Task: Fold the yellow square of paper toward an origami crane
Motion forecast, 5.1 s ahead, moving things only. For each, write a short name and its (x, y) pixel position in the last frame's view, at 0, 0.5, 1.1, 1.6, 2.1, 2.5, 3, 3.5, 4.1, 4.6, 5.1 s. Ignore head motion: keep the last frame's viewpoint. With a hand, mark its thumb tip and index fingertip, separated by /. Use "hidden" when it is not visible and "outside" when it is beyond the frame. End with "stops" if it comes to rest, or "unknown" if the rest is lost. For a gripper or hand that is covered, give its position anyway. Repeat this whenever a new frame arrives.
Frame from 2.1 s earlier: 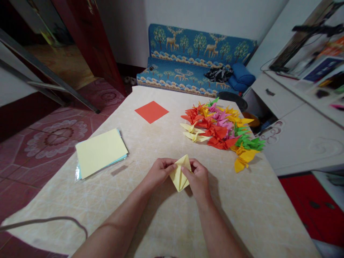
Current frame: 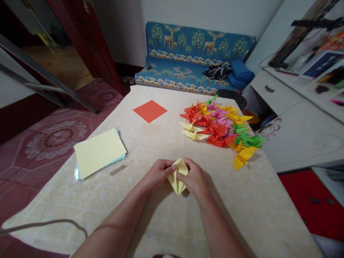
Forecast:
pale yellow folded origami paper: (178, 176) (178, 177) (180, 175) (180, 175) (180, 176) (179, 178) (178, 161) (180, 160) (178, 157) (174, 159) (175, 166)
left hand: (181, 168)/(184, 169) (181, 170)/(185, 169) (181, 168)/(184, 169) (183, 169)/(185, 170) (182, 169)/(185, 170) (179, 171)/(185, 165) (174, 158)/(174, 150) (175, 159)/(175, 150) (174, 157)/(176, 151) (174, 156)/(176, 155) (177, 162)/(179, 161)
right hand: (179, 172)/(177, 165) (181, 168)/(179, 166) (181, 170)/(180, 165) (180, 170)/(179, 166) (184, 171)/(181, 167) (182, 171)/(181, 166) (181, 164)/(183, 164) (180, 163)/(180, 164) (179, 164)/(180, 169) (176, 166)/(178, 173) (185, 161)/(182, 163)

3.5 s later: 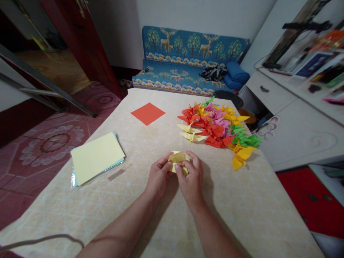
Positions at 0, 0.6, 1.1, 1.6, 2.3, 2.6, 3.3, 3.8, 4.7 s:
pale yellow folded origami paper: (179, 163) (176, 160) (173, 162) (174, 169) (175, 172) (175, 172) (175, 178) (177, 180) (179, 186)
left hand: (174, 162)/(174, 152) (173, 160)/(175, 154) (172, 159)/(174, 158) (176, 165)/(178, 163) (177, 167)/(178, 167) (178, 166)/(179, 167) (181, 169)/(178, 176) (183, 174)/(182, 179) (186, 180)/(183, 185)
right hand: (179, 166)/(178, 167) (177, 166)/(179, 172) (175, 169)/(177, 176) (184, 163)/(181, 165) (182, 166)/(181, 167) (180, 167)/(182, 169) (179, 167)/(179, 169) (185, 163)/(182, 166) (182, 165)/(181, 169)

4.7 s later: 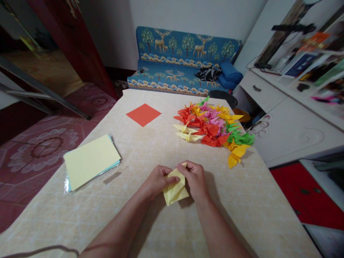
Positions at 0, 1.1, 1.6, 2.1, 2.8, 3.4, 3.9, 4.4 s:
pale yellow folded origami paper: (176, 186) (171, 171) (174, 170) (174, 172) (173, 170) (181, 185) (176, 183) (178, 183)
left hand: (183, 179)/(180, 185) (171, 165)/(171, 164) (166, 166)/(168, 168) (170, 165)/(166, 165) (171, 162)/(170, 166) (169, 190)/(175, 183) (176, 196)/(183, 183) (180, 192)/(185, 177)
right hand: (178, 165)/(178, 169) (178, 167)/(179, 167) (184, 167)/(181, 169) (181, 165)/(183, 168) (179, 163)/(184, 158) (179, 172)/(177, 172) (191, 179)/(184, 177) (194, 185)/(192, 184)

